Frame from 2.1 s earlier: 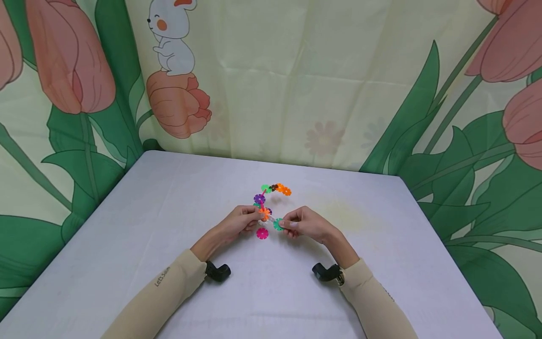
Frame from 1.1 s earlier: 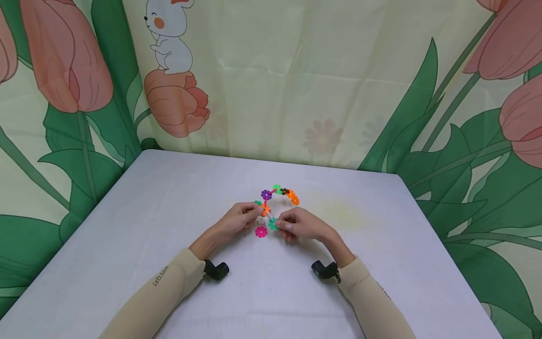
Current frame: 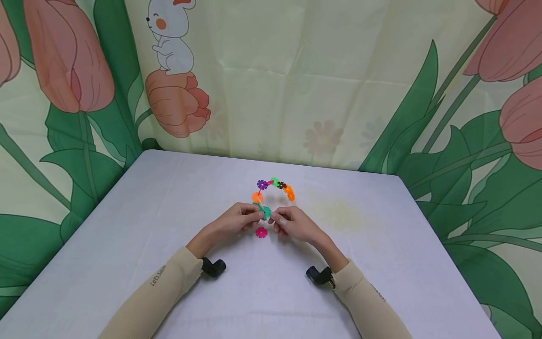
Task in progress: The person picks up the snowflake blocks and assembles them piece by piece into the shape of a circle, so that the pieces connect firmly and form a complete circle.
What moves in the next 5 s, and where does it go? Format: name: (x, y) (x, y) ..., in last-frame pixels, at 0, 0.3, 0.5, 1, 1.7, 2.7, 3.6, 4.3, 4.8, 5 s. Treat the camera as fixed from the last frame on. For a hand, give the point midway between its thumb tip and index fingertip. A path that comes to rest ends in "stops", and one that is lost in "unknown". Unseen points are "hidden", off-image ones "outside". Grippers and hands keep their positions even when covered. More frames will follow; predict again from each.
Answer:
pink snowflake block: (262, 233) (262, 233) (262, 233) (261, 231) (271, 233) (276, 214) (275, 214) stops
right hand: (273, 224) (270, 231) (266, 233) (263, 234) (275, 235) (281, 219) (280, 221) stops

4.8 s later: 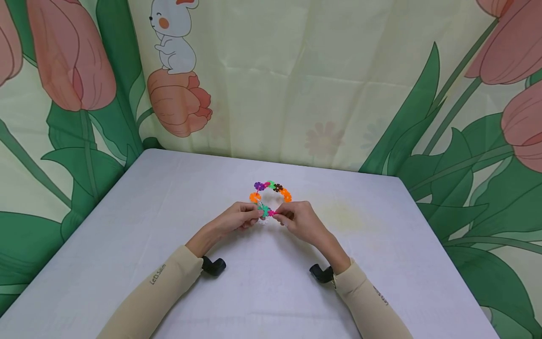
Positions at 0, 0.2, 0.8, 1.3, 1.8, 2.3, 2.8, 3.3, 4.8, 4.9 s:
teal snowflake block: (264, 212) (264, 212) (263, 213) (262, 208) (260, 204) stops
left hand: (263, 218) (261, 219) (261, 220) (264, 216) (258, 209) stops
right hand: (277, 220) (277, 221) (276, 222) (274, 216) (274, 216) (269, 211) (272, 215) (280, 222) (282, 218) (282, 218)

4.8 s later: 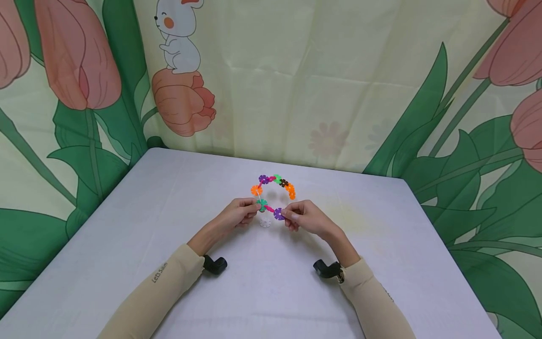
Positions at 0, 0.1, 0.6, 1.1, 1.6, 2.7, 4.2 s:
teal snowflake block: (263, 204) (263, 204) (263, 206) (263, 207) (262, 207) (263, 208) (253, 199)
pink snowflake block: (270, 209) (270, 209) (270, 210) (270, 211) (269, 211) (270, 213) (259, 205)
purple snowflake block: (279, 214) (279, 214) (278, 215) (277, 216) (276, 216) (277, 217) (268, 209)
right hand: (284, 218) (284, 219) (283, 219) (282, 222) (281, 222) (281, 222) (275, 224)

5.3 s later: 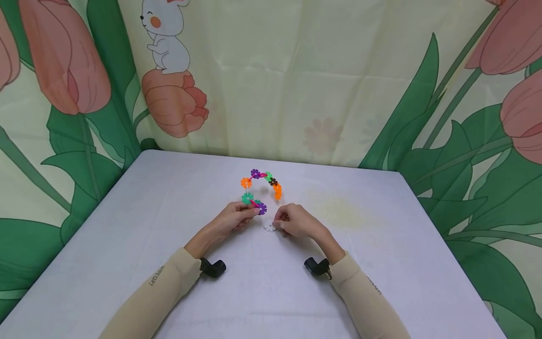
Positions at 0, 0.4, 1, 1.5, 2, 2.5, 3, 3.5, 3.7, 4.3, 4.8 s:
white snowflake block: (268, 226) (270, 224) (273, 212) (271, 210) (270, 210) stops
right hand: (277, 228) (278, 226) (279, 214) (277, 214) (276, 215) stops

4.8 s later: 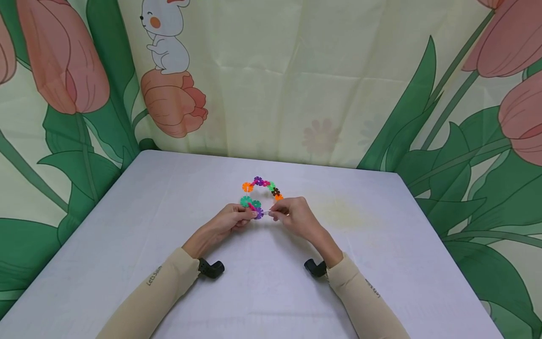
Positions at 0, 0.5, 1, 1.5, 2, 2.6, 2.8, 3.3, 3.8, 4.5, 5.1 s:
multicolored snowflake block chain: (265, 184) (263, 183) (258, 174) (258, 172) (261, 174) (264, 177) (265, 178) stops
teal snowflake block: (246, 202) (246, 200) (241, 192) (240, 191) (242, 193) (243, 194) stops
pink snowflake block: (252, 207) (252, 205) (247, 198) (246, 197) (248, 199) (248, 200) (249, 201) stops
purple snowflake block: (258, 214) (258, 212) (253, 203) (253, 201) (254, 203) (254, 205) (254, 207) stops
white snowflake block: (266, 213) (266, 211) (263, 203) (262, 201) (262, 203) (263, 207) stops
teal snowflake block: (257, 203) (257, 203) (257, 203) (257, 203) (262, 214) (274, 213) (276, 212) (275, 209) (273, 209) stops
left hand: (257, 219) (256, 217) (252, 209) (251, 207) (252, 209) (253, 211) (253, 212) stops
right hand: (272, 216) (271, 215) (268, 211) (257, 207) (265, 215) (278, 220) (280, 219) (279, 214) (277, 215) stops

